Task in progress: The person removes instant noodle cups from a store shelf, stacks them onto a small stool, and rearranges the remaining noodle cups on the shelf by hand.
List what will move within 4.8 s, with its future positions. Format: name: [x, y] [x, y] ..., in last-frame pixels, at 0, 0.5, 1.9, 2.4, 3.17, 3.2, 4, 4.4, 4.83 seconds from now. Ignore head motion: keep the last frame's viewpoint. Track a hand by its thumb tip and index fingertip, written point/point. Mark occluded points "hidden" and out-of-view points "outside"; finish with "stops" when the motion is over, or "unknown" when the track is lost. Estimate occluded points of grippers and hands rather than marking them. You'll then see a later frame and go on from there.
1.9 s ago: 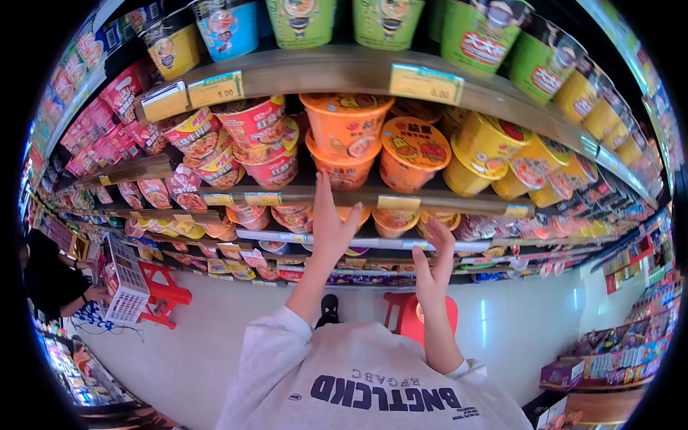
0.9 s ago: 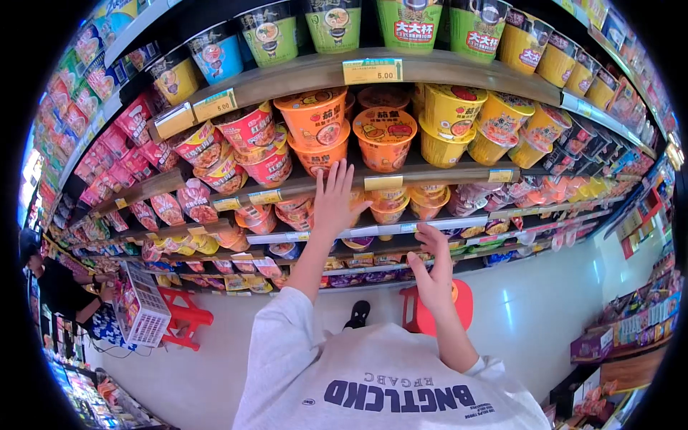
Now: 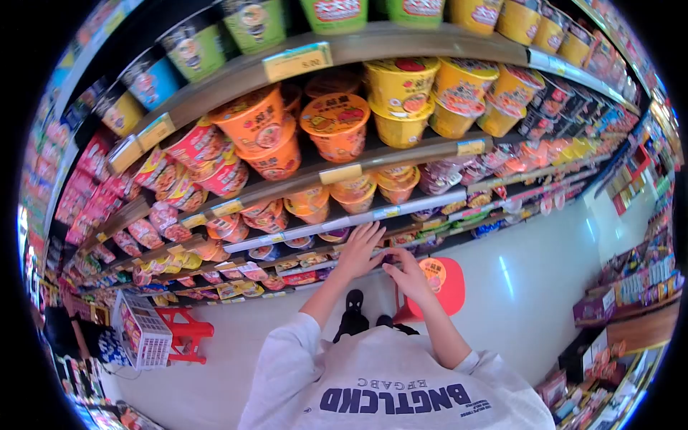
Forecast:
orange instant noodle cup: [431, 274] [431, 274] [366, 238] [331, 126] [328, 102] stops
left hand: [384, 254]/[382, 229] [386, 297]/[381, 297] [343, 273]/[341, 253] [330, 187]/[284, 144] [339, 161]/[301, 117] [338, 161]/[302, 116] [294, 236]/[293, 214] [287, 226]/[288, 204] [301, 237]/[305, 216]
right hand: [386, 267]/[390, 253] [429, 299]/[437, 299] [398, 255]/[397, 235] [361, 170]/[379, 121] [331, 131]/[360, 88] [331, 131]/[359, 88] [388, 211]/[403, 183] [398, 220]/[416, 193] [426, 261]/[448, 244]

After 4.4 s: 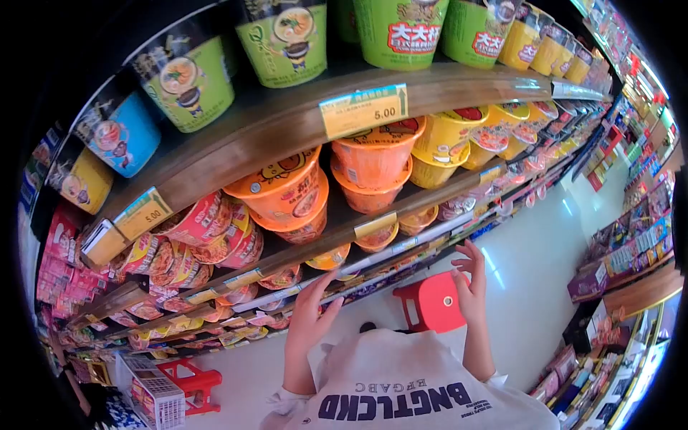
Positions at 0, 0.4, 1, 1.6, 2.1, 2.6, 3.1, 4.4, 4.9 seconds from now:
yellow tomato-and-egg noodle cup: [448, 131] [448, 131] [448, 131] [448, 131] [452, 130] [485, 154] [480, 214] [500, 272] [491, 261]
left hand: [340, 301]/[332, 275] [353, 306]/[350, 281] [372, 296]/[374, 272] [432, 261]/[430, 230] [487, 173]/[442, 125] [506, 216]/[461, 174] [486, 263]/[453, 217] [495, 271]/[490, 273] [490, 267]/[482, 270]
right hand: [455, 273]/[468, 243] [478, 302]/[495, 283] [479, 307]/[492, 289] [484, 244]/[486, 225] [497, 174]/[494, 128] [528, 193]/[515, 157] [504, 233]/[501, 214] [509, 272]/[503, 275] [502, 273]/[498, 273]

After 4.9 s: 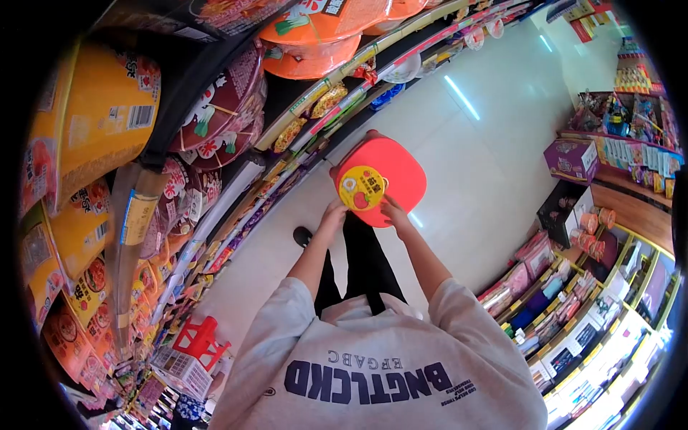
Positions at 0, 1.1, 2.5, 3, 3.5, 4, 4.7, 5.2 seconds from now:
yellow tomato beef noodle cup with soup photo: [38, 263] [38, 263] [38, 263] [38, 263] hidden [74, 352] [411, 188] [415, 204]
left hand: [350, 208]/[347, 203] [323, 270]/[320, 264] [127, 371]/[95, 369] unknown
right hand: [383, 205]/[386, 195] [352, 227]/[369, 202] [128, 337]/[112, 314] unknown

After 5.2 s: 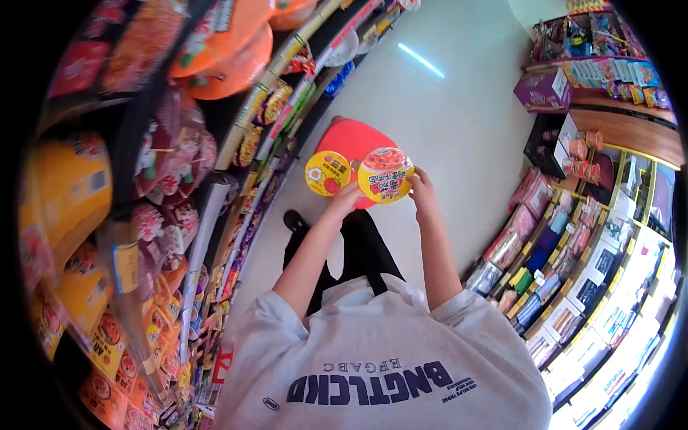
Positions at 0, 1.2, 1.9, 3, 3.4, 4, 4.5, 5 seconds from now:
yellow tomato beef noodle cup with soup photo: [386, 175] [369, 193] stops
yellow tomato-and-egg noodle cup: [99, 342] [99, 342] [99, 342] [92, 331] [106, 337] [141, 347] [173, 326] [242, 287]
left hand: [364, 191]/[364, 180] [291, 243]/[285, 235] [206, 315]/[185, 278] [135, 395]/[111, 389] [151, 399]/[130, 396] [174, 417]/[146, 401] [188, 424]/[151, 388] [225, 408]/[184, 371]
right hand: [409, 176]/[410, 167] [391, 218]/[397, 215] [273, 243]/[270, 224] [135, 399]/[97, 381] [148, 404]/[118, 394] [174, 417]/[135, 394] outside/[174, 396] [308, 416]/[294, 383]

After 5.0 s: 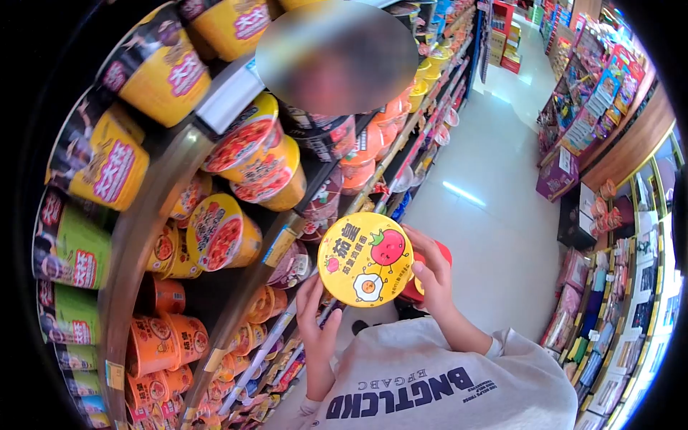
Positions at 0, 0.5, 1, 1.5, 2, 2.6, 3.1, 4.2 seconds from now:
yellow tomato-and-egg noodle cup: [365, 259] [399, 252] [406, 282] [402, 269] [400, 262] [394, 269] stops
left hand: [340, 309]/[323, 278] [386, 270]/[378, 257] [389, 287]/[391, 291] [390, 274]/[390, 271] [391, 298]/[384, 293] [347, 310]/[348, 306] [286, 331]/[280, 309] [145, 257]/[148, 245]
right hand: [410, 266]/[407, 234] [424, 250]/[422, 241] [422, 276]/[423, 273] [418, 270]/[420, 264] [412, 279]/[415, 269] [383, 292]/[385, 292] [301, 310]/[296, 310] [143, 216]/[145, 215]

